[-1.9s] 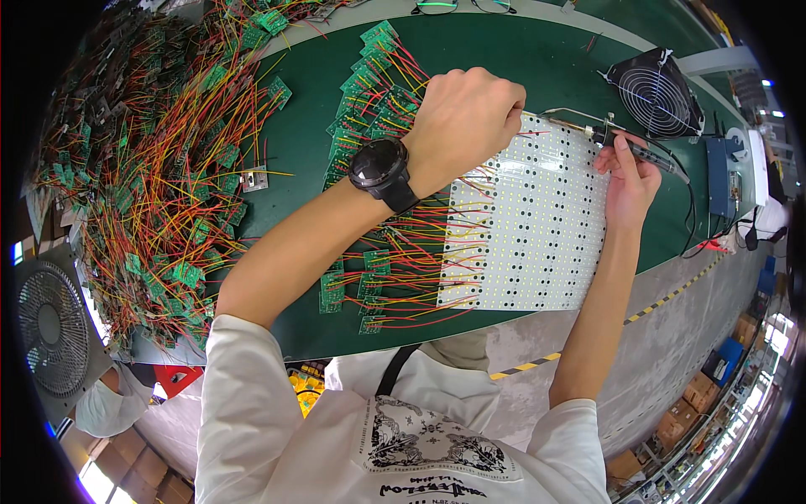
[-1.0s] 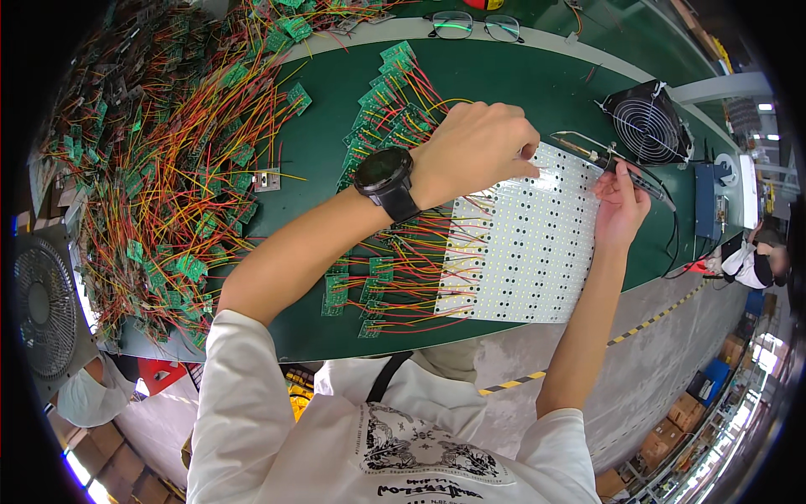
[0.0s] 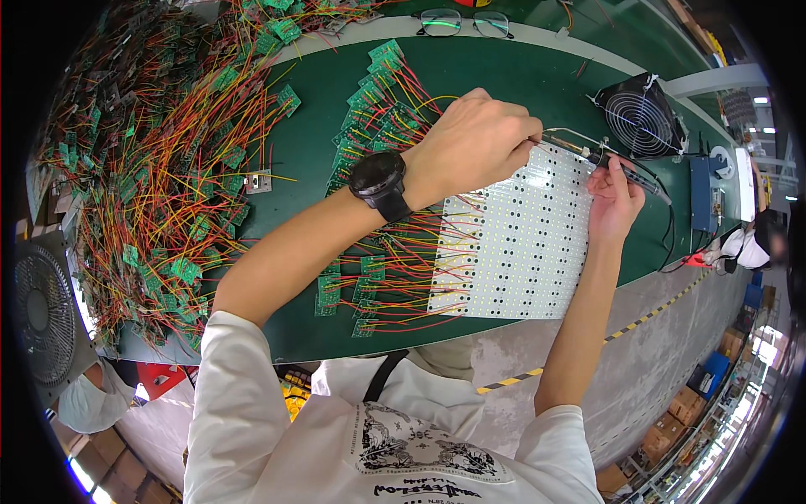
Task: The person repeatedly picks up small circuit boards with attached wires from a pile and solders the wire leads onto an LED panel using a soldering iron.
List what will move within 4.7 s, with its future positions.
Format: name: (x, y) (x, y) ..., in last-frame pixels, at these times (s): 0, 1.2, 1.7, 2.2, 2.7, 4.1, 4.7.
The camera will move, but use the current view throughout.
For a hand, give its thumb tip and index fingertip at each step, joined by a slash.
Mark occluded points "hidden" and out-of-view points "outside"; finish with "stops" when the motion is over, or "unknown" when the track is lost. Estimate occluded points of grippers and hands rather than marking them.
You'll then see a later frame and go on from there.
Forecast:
small green circuit board with wires: (539, 141) (512, 132) (511, 131) (510, 130) (511, 130) (497, 124) (492, 122)
left hand: (531, 149)/(528, 139) (506, 135)/(502, 127) (505, 134)/(501, 127) (503, 133)/(500, 128) (502, 132)/(501, 127) (500, 134)/(494, 124) (501, 130)/(494, 121)

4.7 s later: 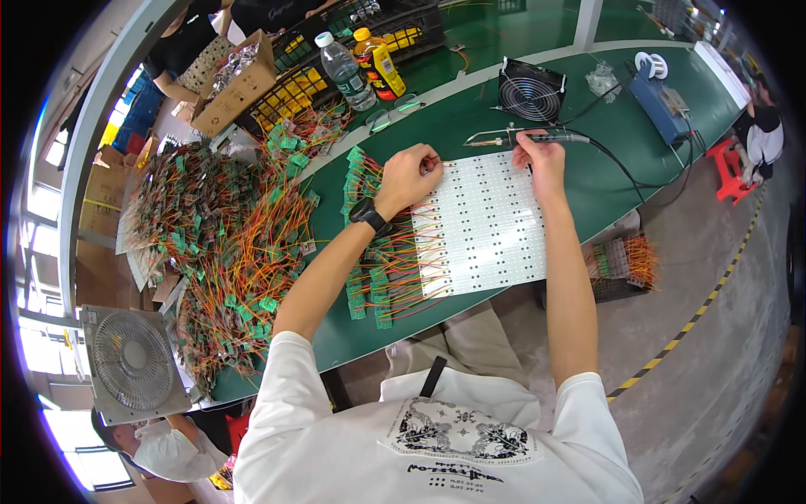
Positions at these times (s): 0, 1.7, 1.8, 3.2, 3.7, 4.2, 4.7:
small green circuit board with wires: (431, 165) (412, 183) stops
small green circuit board with wires: hidden hidden hidden (312, 302) (317, 310) (306, 335) (302, 335)
left hand: (440, 167)/(435, 164) (309, 294)/(302, 287) (306, 293)/(300, 286) (296, 292)/(305, 306) (321, 312)/(310, 295) (313, 342)/(316, 326) (304, 340)/(302, 331)

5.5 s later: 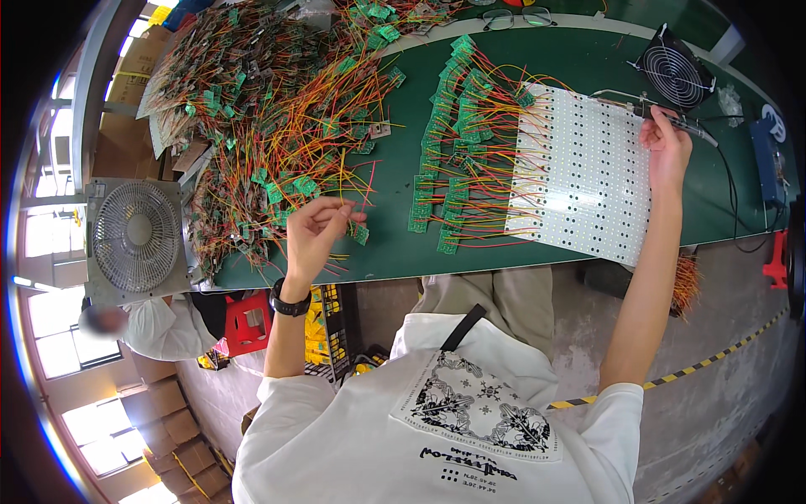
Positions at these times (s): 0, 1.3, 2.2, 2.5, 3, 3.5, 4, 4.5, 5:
soldering iron with solder feed tube: (657, 115) (661, 124) (661, 122) (659, 122) (659, 118) (651, 122) (644, 123) stops
small green circuit board with wires: (358, 232) (525, 147) (550, 134) (554, 130) (557, 129) stops
left hand: (347, 209)/(350, 206) (572, 111)/(570, 117) (567, 107)/(570, 100) stops

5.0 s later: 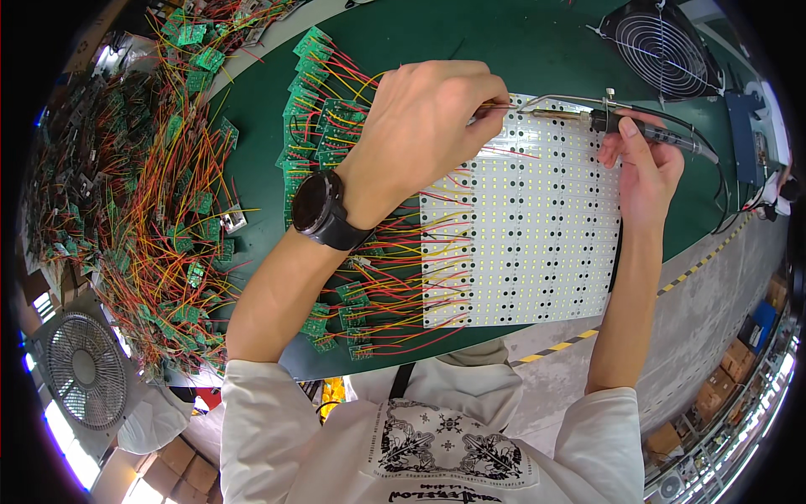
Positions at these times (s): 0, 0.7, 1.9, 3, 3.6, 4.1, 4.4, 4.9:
soldering iron with solder feed tube: (615, 122) (622, 122) (630, 126) (617, 130) (633, 124) (628, 115) (623, 113) (622, 110)
small green circuit board with wires: (486, 147) (486, 147) (515, 118) (506, 119) (507, 114) (399, 149) stops
right hand: (627, 125)/(618, 108) (636, 122)/(626, 108) (642, 128)/(635, 113) (627, 130)/(622, 114) (648, 127)/(639, 113) (630, 118)/(623, 103) (630, 113)/(620, 101) (630, 109)/(619, 97)

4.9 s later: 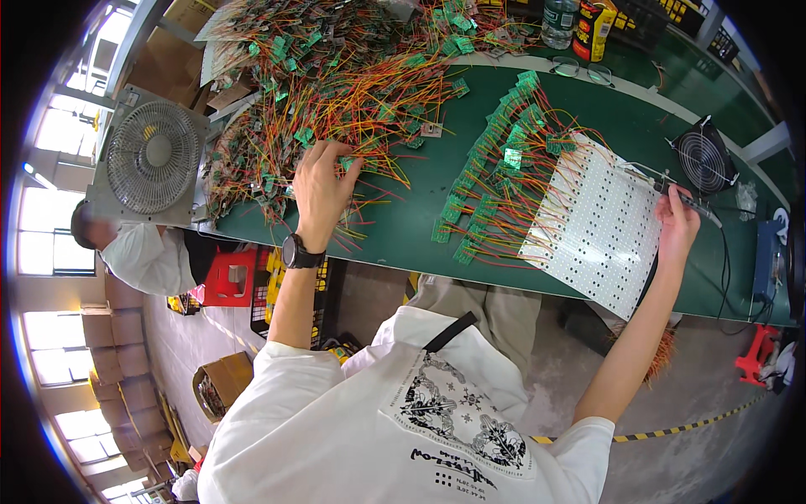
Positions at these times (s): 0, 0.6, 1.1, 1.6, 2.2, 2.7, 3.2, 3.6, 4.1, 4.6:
soldering iron with solder feed tube: (670, 190) (669, 192) (671, 191) (672, 191) (670, 194) (673, 197) (681, 200) (669, 207) stops
small green circuit board with wires: (345, 164) (330, 192) (365, 259) (384, 236) (557, 155) (592, 177) stops
left hand: (354, 160)/(346, 150) (342, 187)/(336, 155) (367, 242)/(365, 237) (377, 212)/(382, 209) (563, 142)/(565, 143) (598, 158)/(600, 156) (595, 164)/(593, 164) stops
right hand: (674, 189)/(671, 183) (673, 189)/(669, 186) (675, 188)/(670, 185) (675, 188)/(672, 185) (674, 192)/(671, 189) (680, 197)/(677, 191) (687, 200)/(686, 193) (676, 207)/(674, 199) stops

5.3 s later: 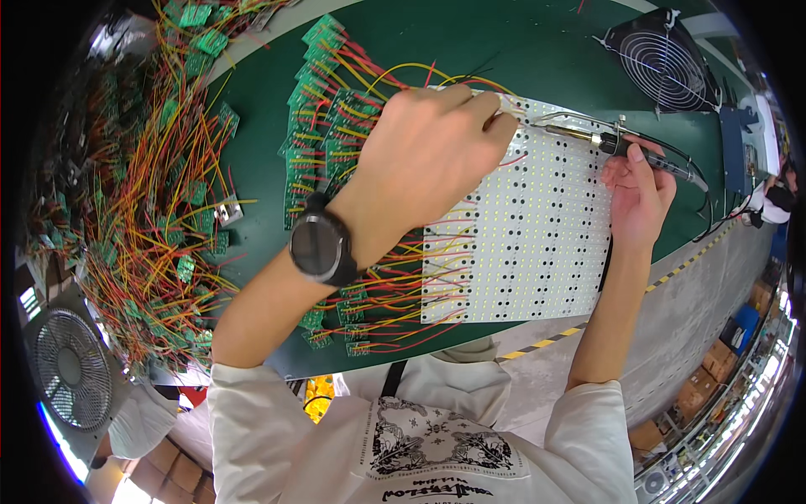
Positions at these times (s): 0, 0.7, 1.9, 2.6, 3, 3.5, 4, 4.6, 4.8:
soldering iron with solder feed tube: (620, 146) (615, 156) (613, 155) (614, 155) (613, 155) (636, 159) (627, 156) (620, 160) (619, 161)
small green circuit board with wires: (509, 161) (509, 162) (509, 161) (508, 161) (506, 162) (508, 159) (535, 131) (523, 141) hidden
left hand: (483, 139)/(482, 127) (493, 134)/(505, 128) (502, 137)/(500, 129) unknown
right hand: (638, 150)/(629, 134) (627, 156)/(619, 141) (627, 155)/(619, 142) (627, 157)/(619, 141) (626, 157)/(618, 142) (650, 163)/(643, 145) (639, 161)/(631, 144) (634, 163)/(627, 145) (629, 164)/(624, 146)

